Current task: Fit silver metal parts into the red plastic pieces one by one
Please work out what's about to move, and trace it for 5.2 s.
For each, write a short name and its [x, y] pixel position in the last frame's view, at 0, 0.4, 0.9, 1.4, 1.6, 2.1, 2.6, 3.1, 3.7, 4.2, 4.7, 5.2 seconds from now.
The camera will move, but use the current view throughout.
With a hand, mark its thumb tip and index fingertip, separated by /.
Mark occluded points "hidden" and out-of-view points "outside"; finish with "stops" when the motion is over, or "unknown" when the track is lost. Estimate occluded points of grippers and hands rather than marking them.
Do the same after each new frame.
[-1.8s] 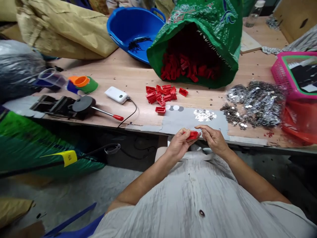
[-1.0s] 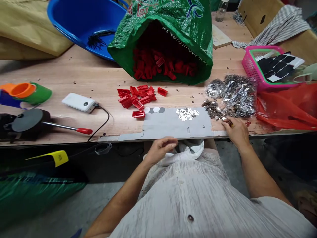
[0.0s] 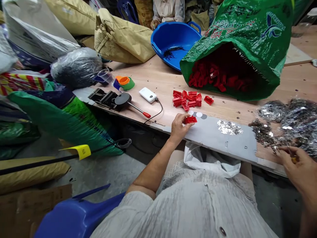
red plastic piece: [190, 120] [212, 134] [218, 141] [219, 145] [221, 147] [221, 149] [217, 145] [210, 137] [212, 136] [214, 138] [210, 136] [209, 136]
small yellow-handled screwdriver: [292, 156] [241, 140] [232, 143] [237, 141] [234, 142] [235, 145] [236, 143] [232, 129] [231, 138] [229, 144] [227, 141] [223, 143]
left hand: [194, 123]/[190, 116] [215, 138]/[214, 132] [221, 144]/[222, 140] [224, 148]/[224, 142] [224, 150]/[226, 145] [227, 157]/[224, 147] [218, 152]/[214, 142] [211, 140]/[207, 134] [213, 138]/[212, 127] [215, 140]/[216, 129] [215, 143]/[215, 134] [213, 143]/[216, 135]
right hand: [279, 152]/[281, 150] [236, 141]/[234, 138] [226, 142]/[220, 140] [226, 142]/[228, 141] [224, 144]/[229, 143] [227, 149]/[230, 147] [226, 143]/[226, 141] [228, 130]/[229, 131] [223, 139]/[220, 136] [219, 146]/[217, 144] [224, 142]/[218, 137] [220, 143]/[215, 141]

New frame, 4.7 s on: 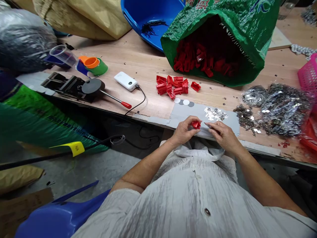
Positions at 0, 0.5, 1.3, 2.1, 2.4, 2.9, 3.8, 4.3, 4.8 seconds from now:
red plastic piece: [196, 124] [196, 125] [195, 124] [201, 129] [202, 133] hidden hidden hidden hidden
red plastic piece: [171, 94] [171, 94] [171, 94] [171, 94] [171, 94] [171, 94] [172, 94] [169, 92] [191, 104]
small yellow-handled screwdriver: [213, 128] [210, 131] [211, 128] hidden hidden hidden [259, 134] [264, 138] [247, 126]
small silver metal plate: hidden hidden hidden hidden hidden hidden hidden [253, 134] [232, 125]
left hand: [201, 131]/[201, 122] [200, 131]/[203, 123] [201, 130]/[199, 122] [198, 123]/[197, 127] [200, 129]/[197, 134] [196, 145]/[199, 140] [174, 102]/[172, 92] [171, 99]/[171, 100] [189, 111]/[192, 106]
right hand: [210, 129]/[204, 124] [206, 130]/[201, 129] [208, 130]/[204, 125] [207, 131]/[201, 125] [210, 130]/[202, 128] [221, 130]/[217, 127] [253, 134]/[254, 134] [254, 135]/[258, 134] [234, 125]/[233, 123]

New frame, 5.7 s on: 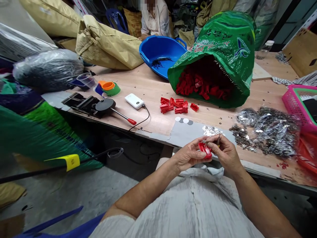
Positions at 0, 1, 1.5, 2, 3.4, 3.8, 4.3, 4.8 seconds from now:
red plastic piece: [205, 150] [199, 141] [199, 142] [201, 145] [194, 142] stops
small yellow-handled screwdriver: [218, 141] [217, 144] [224, 140] [216, 141] [217, 134] [213, 132] stops
left hand: [208, 155]/[207, 140] [206, 147]/[204, 134] [206, 149]/[203, 136] [209, 151]/[206, 140] [199, 148]/[196, 140] stops
right hand: [209, 143]/[208, 143] [208, 142]/[204, 141] [212, 141]/[209, 139] [207, 143]/[211, 144] [214, 135]/[212, 134] stops

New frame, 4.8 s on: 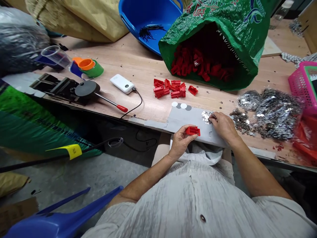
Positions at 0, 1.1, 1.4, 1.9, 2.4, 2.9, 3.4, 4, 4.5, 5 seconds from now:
red plastic piece: [193, 131] [197, 128] [197, 128] [195, 128] [195, 129] [193, 128] [198, 134] [201, 143] hidden hidden
small yellow-handled screwdriver: [213, 117] [214, 126] [215, 130] [209, 134] [206, 136] [210, 132] hidden hidden [256, 138] [260, 138]
left hand: [198, 135]/[195, 127] [198, 129]/[199, 119] [201, 133]/[199, 123] [200, 134]/[202, 126] [199, 134]/[202, 127] [200, 133]/[197, 124] [194, 127]/[196, 130] [201, 142]/[198, 144] [193, 150]/[198, 144] [185, 105]/[186, 96]
right hand: [211, 119]/[210, 120] [204, 134]/[201, 135] [209, 132]/[204, 127] [205, 135]/[201, 133] [203, 135]/[199, 134] [208, 134]/[204, 130] [204, 139]/[198, 129] [211, 137]/[202, 134] [248, 136]/[247, 133] [254, 136]/[254, 136]

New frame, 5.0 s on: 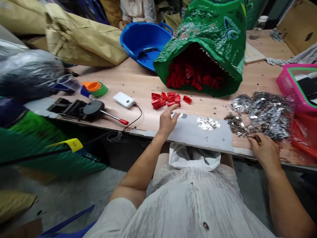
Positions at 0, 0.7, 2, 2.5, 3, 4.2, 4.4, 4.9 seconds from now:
red plastic piece: [173, 104] [168, 106] [201, 142] [202, 144] [203, 149] [200, 143] [195, 140] [193, 140]
small yellow-handled screwdriver: [257, 139] [258, 143] [216, 138] [221, 133] [213, 138] [213, 142] [220, 129] [218, 126]
left hand: [180, 114]/[180, 106] [172, 109]/[171, 106] [199, 136]/[201, 135] [200, 137]/[203, 136] [204, 142]/[204, 141] [201, 147]/[200, 140] [195, 142]/[195, 133] [193, 140]/[193, 130]
right hand: [250, 138]/[251, 138] [251, 143]/[249, 142] [208, 139]/[204, 140] [210, 137]/[208, 137] [206, 144]/[212, 143] [206, 146]/[205, 142] [214, 131]/[213, 130] [215, 128]/[215, 128]

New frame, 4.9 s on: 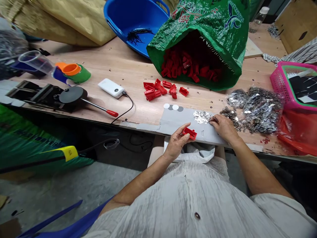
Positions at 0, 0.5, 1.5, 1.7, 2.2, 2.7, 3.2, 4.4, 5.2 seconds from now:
small yellow-handled screwdriver: [214, 120] [213, 127] hidden hidden [212, 134] [202, 134] [200, 135] hidden [240, 134]
left hand: [191, 134]/[190, 124] [196, 136]/[194, 125] [197, 130]/[196, 122] [199, 132]/[198, 123] [196, 138]/[195, 125] [191, 135]/[193, 127] [192, 134]/[194, 128] [189, 129]/[191, 134] [186, 149]/[189, 147]
right hand: [211, 122]/[211, 122] [205, 130]/[203, 129] [204, 138]/[198, 138] [202, 140]/[197, 141] [207, 135]/[202, 129] [199, 135]/[195, 133] [197, 135]/[192, 134] [198, 139]/[192, 132] [235, 134]/[234, 132]

